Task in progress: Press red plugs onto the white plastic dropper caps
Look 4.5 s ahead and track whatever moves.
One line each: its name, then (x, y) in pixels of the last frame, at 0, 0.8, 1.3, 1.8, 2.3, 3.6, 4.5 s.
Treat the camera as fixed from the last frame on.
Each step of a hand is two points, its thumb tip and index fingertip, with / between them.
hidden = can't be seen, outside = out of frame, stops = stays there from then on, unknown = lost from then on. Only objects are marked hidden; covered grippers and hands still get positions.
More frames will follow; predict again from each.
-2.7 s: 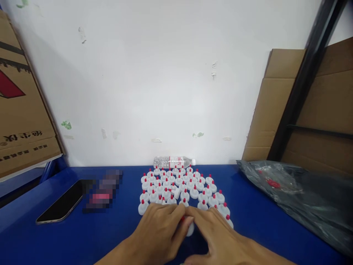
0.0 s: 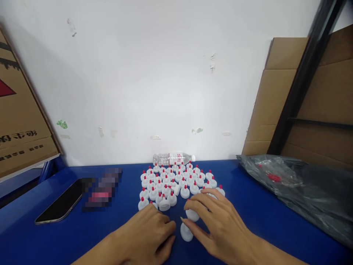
white plastic dropper cap: (192, 214) (186, 237) (198, 205) (186, 214) stops
white plastic dropper cap: (202, 203) (202, 203) (202, 203) (202, 203) (202, 203) (193, 216) (200, 226)
left hand: (169, 237)/(164, 243) (179, 236)/(171, 245) (166, 229)/(159, 237) (160, 249)/(162, 247) (162, 248)/(162, 249) (175, 225)/(172, 239) (168, 242)/(168, 243)
right hand: (188, 217)/(185, 213) (185, 241)/(183, 249) (191, 208)/(187, 204) (191, 212)/(184, 218) (198, 211)/(203, 203) (193, 224)/(188, 217) (196, 220)/(196, 217)

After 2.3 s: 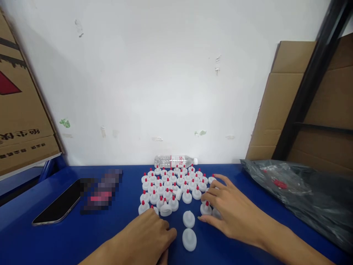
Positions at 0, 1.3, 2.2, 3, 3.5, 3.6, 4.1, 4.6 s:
white plastic dropper cap: (206, 209) (198, 224) (204, 234) (210, 242) stops
white plastic dropper cap: hidden hidden hidden (210, 208) (200, 211) (195, 228) (190, 230) (197, 223)
small red plug: hidden hidden hidden (208, 195) (195, 221) (189, 241) (180, 230) hidden
left hand: (163, 257)/(163, 257) (178, 233)/(174, 248) (169, 250)/(169, 252) (171, 228)/(169, 237) (187, 242)/(175, 232) (196, 260)/(178, 238) (182, 233)/(178, 244) (171, 234)/(176, 248)
right hand: (201, 218)/(206, 209) (198, 233)/(191, 225) (199, 228)/(200, 225) (209, 204)/(215, 205) (200, 216)/(195, 219) (197, 229)/(190, 230) (188, 238)/(186, 229) (205, 225)/(192, 220)

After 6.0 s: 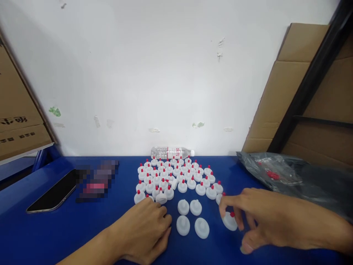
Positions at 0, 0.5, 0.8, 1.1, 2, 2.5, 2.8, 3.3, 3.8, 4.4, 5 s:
white plastic dropper cap: (230, 221) (227, 220) (209, 183) (197, 199) (186, 226) (202, 186) (201, 190) (192, 190) (190, 197) stops
small red plug: (232, 214) (229, 215) (217, 181) (190, 192) hidden hidden hidden hidden hidden hidden hidden
left hand: (165, 233)/(160, 237) (167, 230)/(161, 234) (162, 212)/(157, 224) (166, 217)/(172, 208) (178, 225)/(177, 238) (169, 209)/(160, 225) (168, 221)/(167, 229) (163, 235)/(171, 232) (162, 235)/(169, 233) (167, 232)/(171, 231) (172, 228)/(172, 230)
right hand: (246, 244)/(231, 225) (234, 225)/(228, 216) (212, 191)/(212, 182) (197, 208)/(191, 195) (183, 238)/(178, 221) (207, 189)/(195, 183) (199, 190)/(195, 189) (195, 192)/(193, 195) (192, 192)/(189, 193) (192, 203)/(208, 222) (210, 176)/(226, 190)

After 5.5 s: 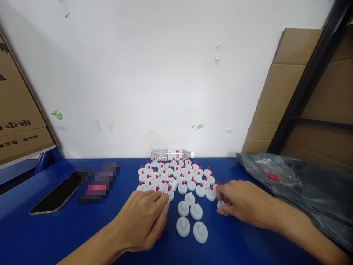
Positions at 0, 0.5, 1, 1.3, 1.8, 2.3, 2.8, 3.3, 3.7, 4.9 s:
white plastic dropper cap: (222, 206) (202, 191) (189, 227) (187, 222) (185, 218) (193, 202) (203, 186) (215, 207) (210, 218) (209, 217)
white plastic dropper cap: (211, 194) (211, 194) (211, 194) (211, 194) (211, 194) hidden hidden hidden hidden (209, 183)
small red plug: (226, 201) (206, 190) hidden hidden hidden hidden hidden hidden hidden hidden
small red plug: (212, 188) (212, 188) (212, 188) (212, 188) (212, 188) hidden hidden hidden hidden (213, 178)
left hand: (164, 208)/(160, 219) (162, 206)/(158, 220) (178, 228)/(175, 238) (178, 232)/(178, 239) (177, 227)/(177, 243) (170, 195)/(158, 225) (170, 211)/(167, 225) (171, 226)/(167, 237) (168, 224)/(166, 233) (169, 217)/(166, 230)
right hand: (224, 206)/(221, 204) (203, 193)/(194, 187) (183, 242)/(181, 229) (187, 239)/(179, 228) (185, 238)/(175, 231) (202, 208)/(187, 208) (203, 188)/(200, 188) (210, 205)/(212, 205) (210, 217)/(212, 220) (210, 187)/(212, 182)

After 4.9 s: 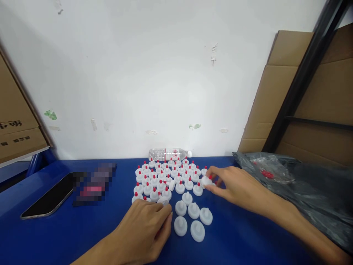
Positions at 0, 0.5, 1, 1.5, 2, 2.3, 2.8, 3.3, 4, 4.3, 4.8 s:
white plastic dropper cap: (206, 182) (196, 197) (186, 224) (184, 227) (204, 181) (206, 193) (202, 200) stops
white plastic dropper cap: (215, 188) (215, 188) (215, 188) (215, 188) (215, 188) (215, 188) (215, 188) (215, 188) (198, 186) (190, 204) (183, 222)
small red plug: (210, 177) (189, 204) (173, 221) (171, 221) (170, 222) hidden hidden hidden hidden hidden hidden
small red plug: (216, 183) (216, 183) (216, 183) (216, 183) hidden hidden hidden (215, 182) (190, 181) (180, 201) hidden
left hand: (166, 217)/(164, 230) (174, 225)/(174, 220) (172, 227)/(173, 233) (172, 235)/(171, 245) (172, 222)/(168, 230) (172, 222)/(167, 228) (168, 225)/(165, 232) (164, 231)/(165, 236) (165, 230)/(166, 233) (169, 214)/(171, 209) (172, 229)/(175, 235)
right hand: (207, 187)/(209, 181) (196, 198)/(188, 192) (178, 241)/(182, 217) (187, 232)/(179, 221) (200, 186)/(198, 185) (204, 189)/(207, 191) (212, 177)/(219, 185) (213, 188)/(218, 186) (196, 191)/(195, 183) (187, 216)/(185, 203) (185, 234)/(181, 222)

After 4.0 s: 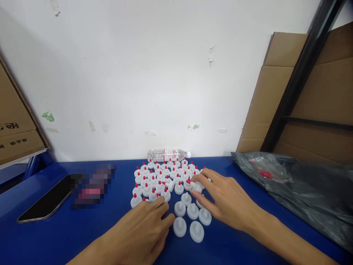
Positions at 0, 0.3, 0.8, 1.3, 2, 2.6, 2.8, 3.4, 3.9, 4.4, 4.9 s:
white plastic dropper cap: (196, 187) (189, 204) (182, 223) (199, 186) (213, 194) (210, 206) stops
white plastic dropper cap: (201, 183) (201, 183) (201, 183) (201, 183) (201, 183) (201, 183) (201, 183) (202, 185) (202, 188) (182, 229) (199, 189)
small red plug: (189, 182) (179, 202) hidden hidden hidden hidden hidden hidden hidden hidden hidden
small red plug: hidden hidden (202, 178) (202, 178) (202, 178) (202, 178) (201, 180) (198, 184) (194, 189) (173, 238) hidden
left hand: (165, 231)/(165, 235) (168, 215)/(171, 210) (171, 230)/(174, 236) (156, 207)/(149, 233) (169, 225)/(166, 237) (166, 226)/(165, 233) (165, 225)/(165, 233) (170, 220)/(166, 232) (165, 211)/(167, 219) (174, 235)/(170, 244) (162, 214)/(154, 236)
right hand: (195, 191)/(194, 183) (186, 217)/(184, 203) (184, 235)/(180, 222) (201, 193)/(190, 187) (215, 189)/(213, 192) (211, 184)/(209, 186) (211, 188)/(201, 180) (214, 191)/(201, 190) (196, 191)/(197, 188) (184, 239)/(186, 248) (202, 198)/(195, 199)

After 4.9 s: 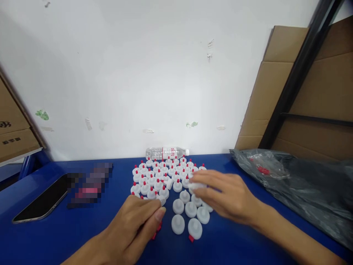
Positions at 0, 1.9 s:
white plastic dropper cap: (197, 187) (203, 192)
right hand: (200, 196)/(193, 197) (197, 180)/(209, 191)

